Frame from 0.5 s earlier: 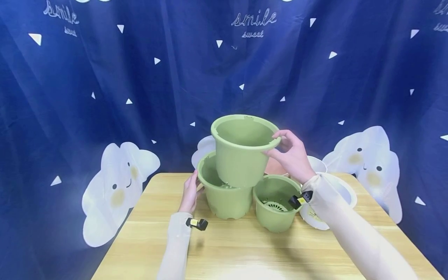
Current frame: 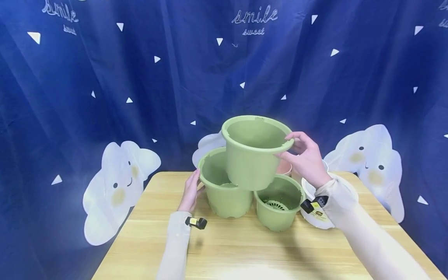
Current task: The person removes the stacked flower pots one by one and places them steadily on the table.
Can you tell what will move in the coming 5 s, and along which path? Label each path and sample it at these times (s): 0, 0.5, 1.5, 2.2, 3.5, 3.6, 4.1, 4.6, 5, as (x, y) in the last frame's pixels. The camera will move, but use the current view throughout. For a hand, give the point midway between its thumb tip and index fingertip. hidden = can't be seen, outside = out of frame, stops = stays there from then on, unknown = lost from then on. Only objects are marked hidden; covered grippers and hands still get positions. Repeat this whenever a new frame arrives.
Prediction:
medium green flower pot: (255, 152) (265, 155) (266, 160) (256, 168) (237, 209) (236, 212) (235, 220) stops
large green flower pot: (227, 184) (227, 183) (228, 177) (218, 171) (233, 165) (233, 167) stops
left hand: (199, 168) (203, 173) (208, 172) (209, 172) (208, 176) stops
right hand: (280, 146) (291, 149) (295, 158) (288, 165) (266, 208) (264, 212) (261, 223) (258, 226) (256, 227)

